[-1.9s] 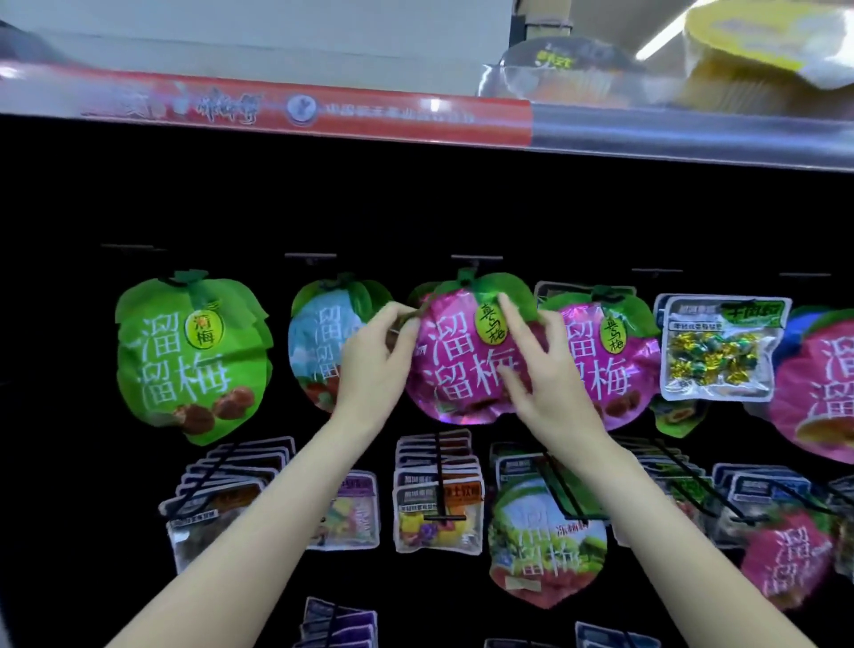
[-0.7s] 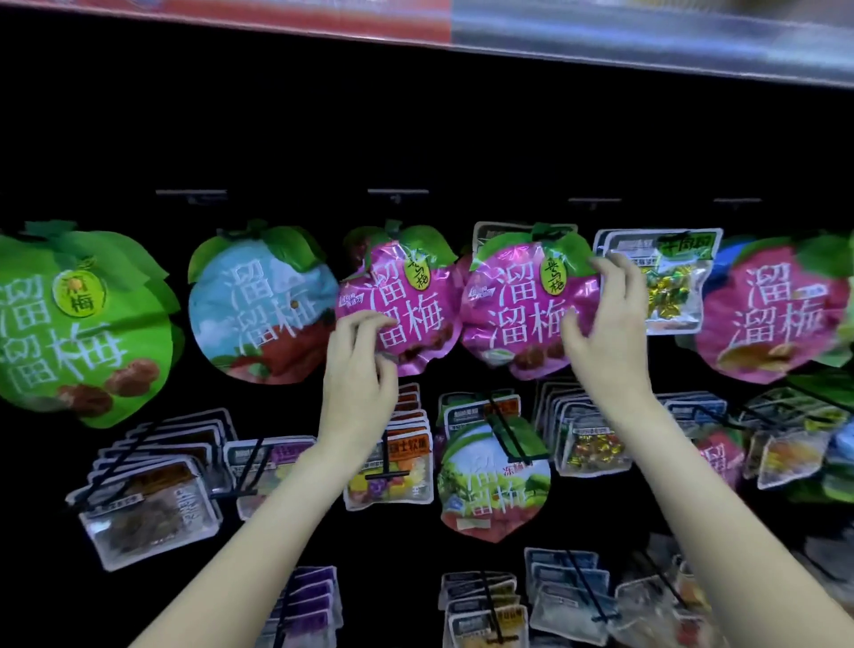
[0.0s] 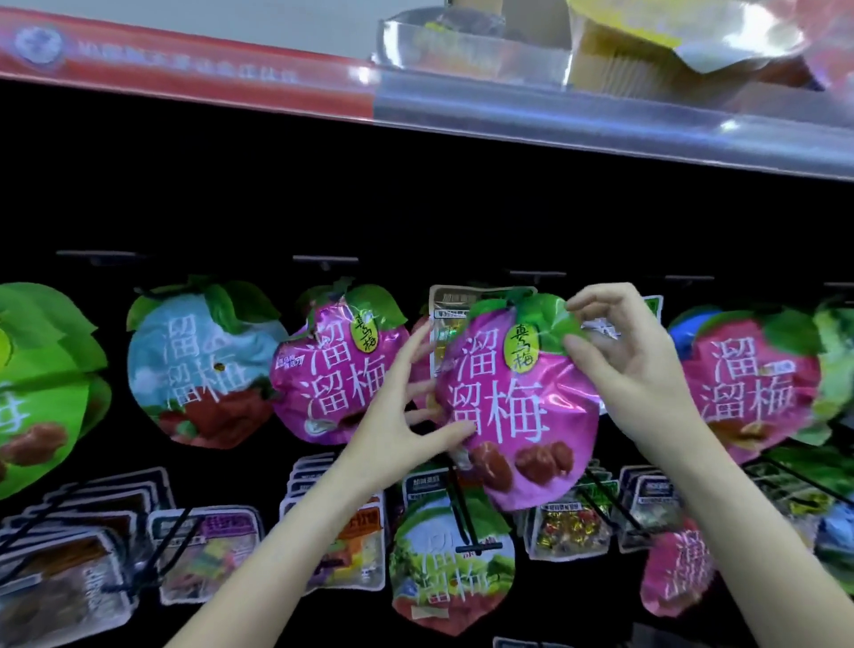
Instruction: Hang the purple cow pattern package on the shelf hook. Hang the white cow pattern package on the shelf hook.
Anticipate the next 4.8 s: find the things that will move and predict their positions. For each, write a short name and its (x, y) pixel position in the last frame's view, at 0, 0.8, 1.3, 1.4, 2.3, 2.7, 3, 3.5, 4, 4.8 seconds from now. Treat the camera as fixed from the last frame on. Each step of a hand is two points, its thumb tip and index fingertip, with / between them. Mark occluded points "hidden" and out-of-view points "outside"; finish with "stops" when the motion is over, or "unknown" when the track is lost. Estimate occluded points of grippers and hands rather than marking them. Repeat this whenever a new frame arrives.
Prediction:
purple plum pouch with green leaf top: (516, 398) (309, 395) (313, 397) (326, 394) (332, 376) stops
clear beef cube packet with green and gold wrappers: (460, 310) (460, 310) (460, 310) (460, 310) (460, 310) (481, 337) (459, 326) (533, 364) (613, 424) (645, 457)
clear beef cube packet with green and gold wrappers: (627, 318) (627, 318) (627, 318) (627, 318) (627, 318) (627, 318) (627, 318) (627, 318) (613, 349) (641, 351)
left hand: (477, 425)/(433, 320) (311, 407)/(267, 314) (304, 408)/(257, 313) (313, 401)/(270, 307) (375, 403)/(391, 373) (425, 395)/(437, 361) (428, 393)/(437, 345) (492, 370)/(465, 304) (554, 416)/(526, 331) (561, 442)/(531, 343)
right hand: (558, 334)/(564, 309) (317, 341)/(323, 273) (360, 311)/(349, 271) (364, 311)/(354, 273) (540, 326)/(531, 300) (500, 316)/(511, 274) (503, 312)/(504, 290) (553, 320)/(539, 318) (660, 320)/(685, 287) (693, 353)/(722, 303)

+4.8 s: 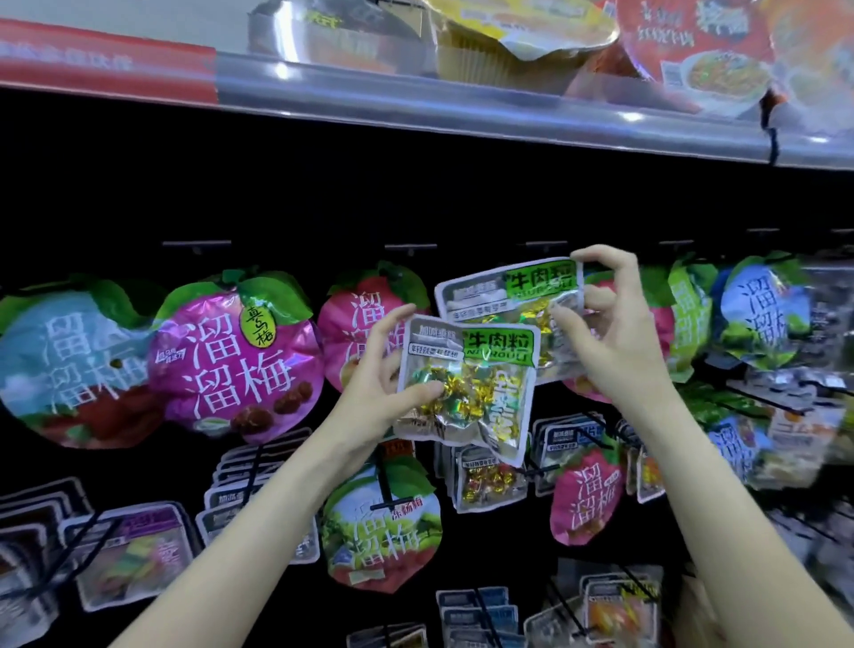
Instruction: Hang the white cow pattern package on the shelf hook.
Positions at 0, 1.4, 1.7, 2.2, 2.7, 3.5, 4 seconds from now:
clear beef cube packet with green and gold wrappers: (467, 387) outside outside outside outside (444, 633) (536, 594)
clear beef cube packet with green and gold wrappers: (518, 310) outside outside outside (301, 626) (485, 563) (500, 536)
left hand: (447, 395)/(420, 311) outside outside outside/(146, 641) (177, 645)/(173, 583) (431, 584)/(422, 540) (489, 559)/(491, 536)
right hand: (553, 307)/(570, 261) outside outside (290, 627)/(282, 601) (281, 603)/(264, 583) (488, 575)/(493, 565) (544, 530)/(539, 525)

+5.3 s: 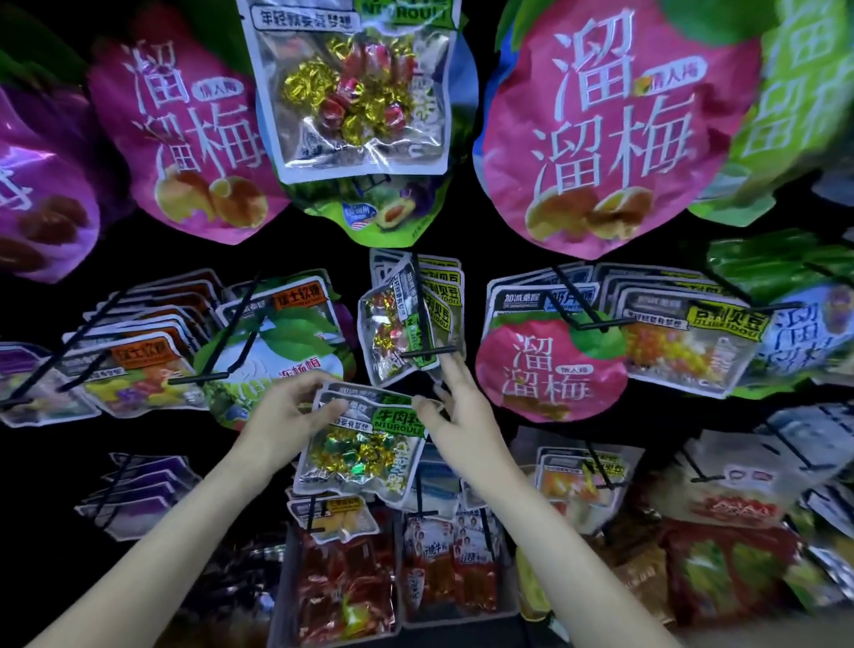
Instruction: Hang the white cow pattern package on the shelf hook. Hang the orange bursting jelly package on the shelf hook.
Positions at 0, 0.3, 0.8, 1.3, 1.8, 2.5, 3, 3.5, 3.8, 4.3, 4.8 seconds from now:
clear beef cube packet with green and gold wrappers: (363, 445) (362, 448) (362, 446) (364, 489) (385, 623) (451, 497) (462, 472) (501, 466) (536, 453) (540, 453) (401, 488)
clear beef cube packet with green and gold wrappers: hidden hidden hidden (380, 424) (393, 552) (458, 424) (506, 437) (549, 431) (581, 420) (583, 421) (425, 424)
clear beef cube packet with red and gold wrappers: (398, 325) (399, 325) (394, 328) (420, 342) stops
small pink plum pouch: (551, 366) (551, 366) (551, 366) (551, 366) (551, 366) (551, 366) (523, 354) (549, 371) stops
jelly bean packets with yellow labels: (683, 341) (683, 341) (683, 341) (683, 341) (683, 341) (683, 341) (683, 341) (683, 341) (688, 329) (674, 318) (678, 351)
left hand: (348, 403)/(347, 399) (346, 406)/(344, 404) (346, 401)/(340, 402) (341, 438)/(341, 437) (366, 570)/(364, 566) (432, 442)/(427, 450) (477, 429)/(474, 432) (514, 421)/(514, 428) (546, 415)/(539, 418) (551, 413)/(545, 416) (395, 435)/(389, 442)
right hand: (410, 395)/(438, 334) (415, 387)/(426, 343) (431, 364)/(433, 364) (402, 451)/(407, 428) (393, 575)/(402, 557) (552, 383)/(583, 348) (554, 412)/(552, 377) (636, 371)/(658, 326) (645, 372)/(659, 301) (711, 366)/(686, 322) (437, 442)/(447, 408)

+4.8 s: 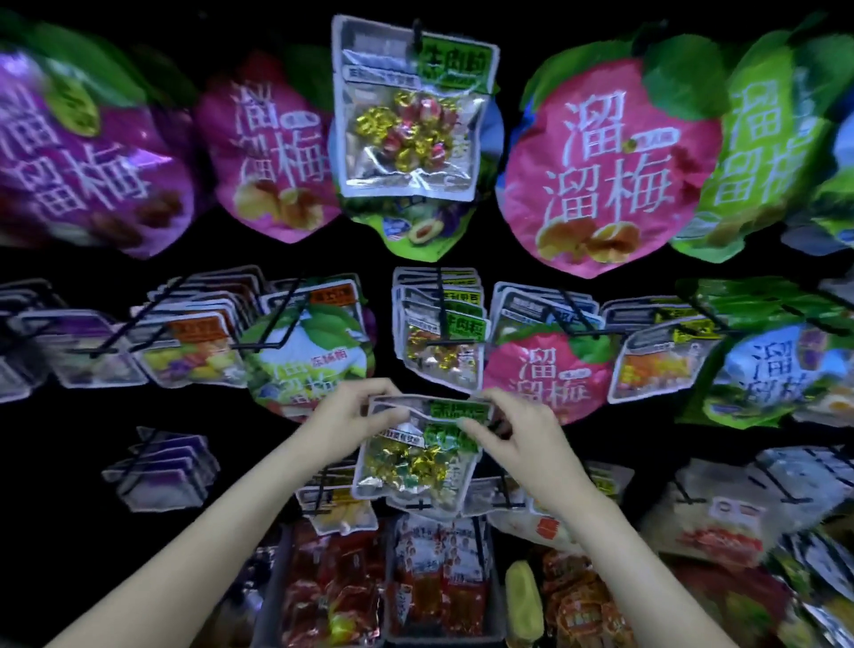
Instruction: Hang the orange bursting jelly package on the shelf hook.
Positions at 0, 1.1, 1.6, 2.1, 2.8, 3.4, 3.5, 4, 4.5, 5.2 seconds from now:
clear beef cube packet with green and gold wrappers: (415, 460) (13, 494) (94, 438) (98, 407) (119, 409) (133, 401) (122, 399) (134, 399) (130, 399) (156, 383)
clear beef cube packet with green and gold wrappers: (440, 408) (135, 446) (164, 371) (176, 372) (185, 371) (194, 401) (186, 402) (198, 393) hidden hidden
left hand: (415, 412)/(408, 421) (8, 435)/(0, 441) (97, 381)/(84, 385) (102, 345)/(87, 347) (128, 359)/(131, 349) (144, 349)/(126, 342) (139, 343)/(123, 342) (139, 357)/(132, 340) (135, 349)/(116, 348) (141, 340)/(142, 332)
right hand: (451, 421)/(459, 397) (130, 407)/(161, 424) (159, 345)/(171, 343) (166, 332)/(166, 331) (140, 351)/(159, 347) (151, 335)/(162, 334) (146, 331)/(143, 337) (159, 326)/(155, 331) (169, 331)/(167, 331) (179, 341)/(201, 329)

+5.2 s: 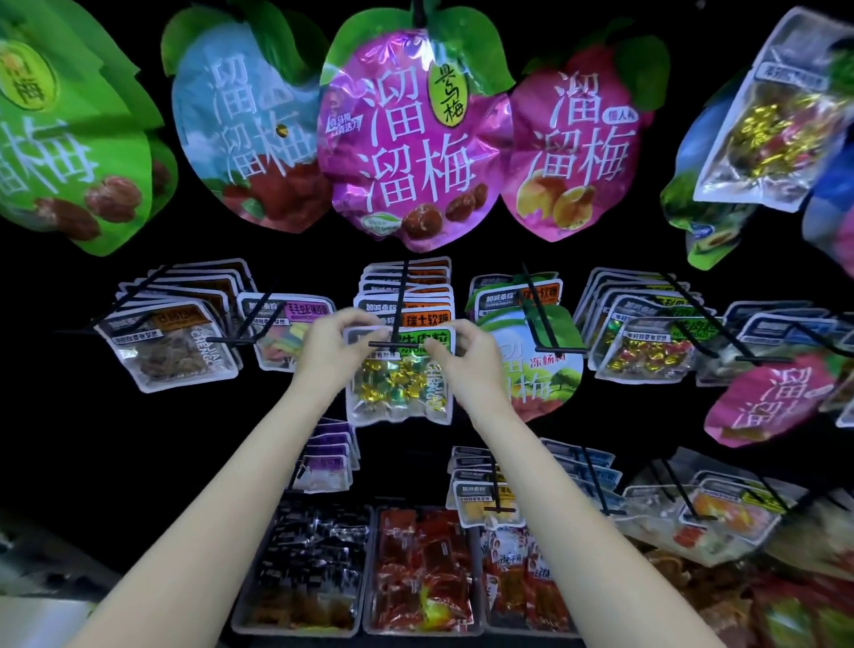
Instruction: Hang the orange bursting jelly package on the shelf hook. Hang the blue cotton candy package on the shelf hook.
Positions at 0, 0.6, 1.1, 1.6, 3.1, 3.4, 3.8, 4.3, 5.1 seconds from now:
clear beef cube packet with green and gold wrappers: (399, 377) (389, 363) stops
green and blue plum pouch with red fruit: (532, 361) (522, 373) (654, 375) (593, 257) (99, 235) (148, 156) (217, 142) (243, 142) (230, 134)
left hand: (386, 332)/(387, 324) (477, 381)/(487, 359) (581, 323)/(589, 290) (566, 270)/(509, 120) (40, 221)/outside (104, 138)/outside (164, 110)/outside (177, 61)/outside outside
right hand: (424, 335)/(433, 323) (544, 356)/(549, 356) (669, 311)/(684, 318) (690, 163)/(712, 132) (152, 219)/(158, 100) (197, 121)/(194, 18) (256, 97)/outside (286, 78)/(262, 1) (304, 63)/outside

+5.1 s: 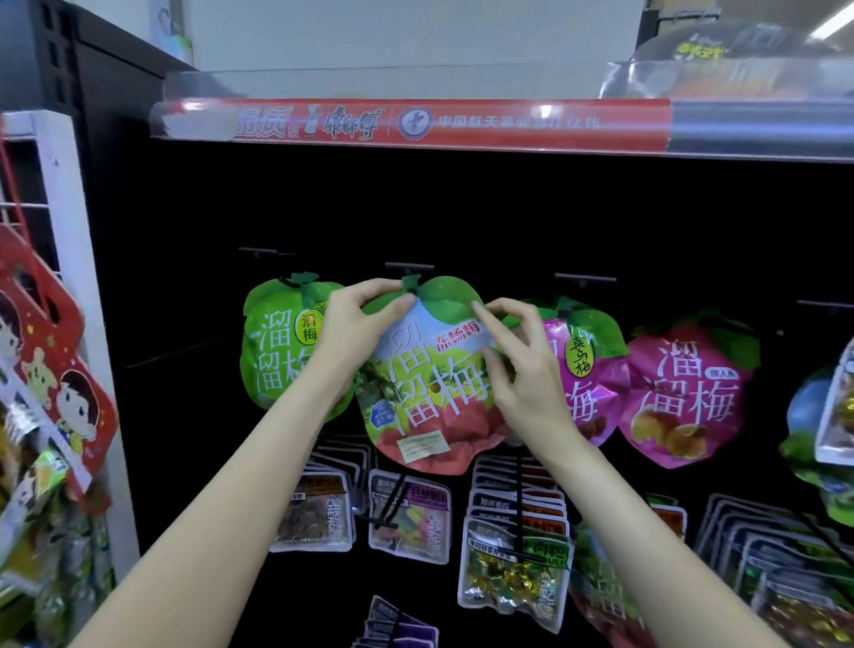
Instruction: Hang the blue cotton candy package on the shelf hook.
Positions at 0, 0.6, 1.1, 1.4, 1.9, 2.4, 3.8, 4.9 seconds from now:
green and blue plum pouch with red fruit: (430, 374) (427, 380) (428, 355) (428, 355) (428, 355) (428, 355) hidden hidden
green and blue plum pouch with red fruit: (607, 588) (607, 588) (607, 588) (646, 587) outside (538, 512) (440, 381) (431, 376)
left hand: (414, 295)/(410, 281) (406, 295)/(413, 288) (474, 423)/(488, 396) (595, 529)/(600, 510) (612, 546)/(609, 532) (485, 418)/(489, 368) (427, 345)/(422, 295) (541, 491)/(552, 462)
right hand: (488, 340)/(482, 293) (486, 359)/(484, 308) (643, 451)/(624, 422) (707, 569)/(688, 529) (739, 640)/(726, 647) (582, 416)/(544, 393) (467, 306)/(445, 284) (712, 487)/(683, 480)

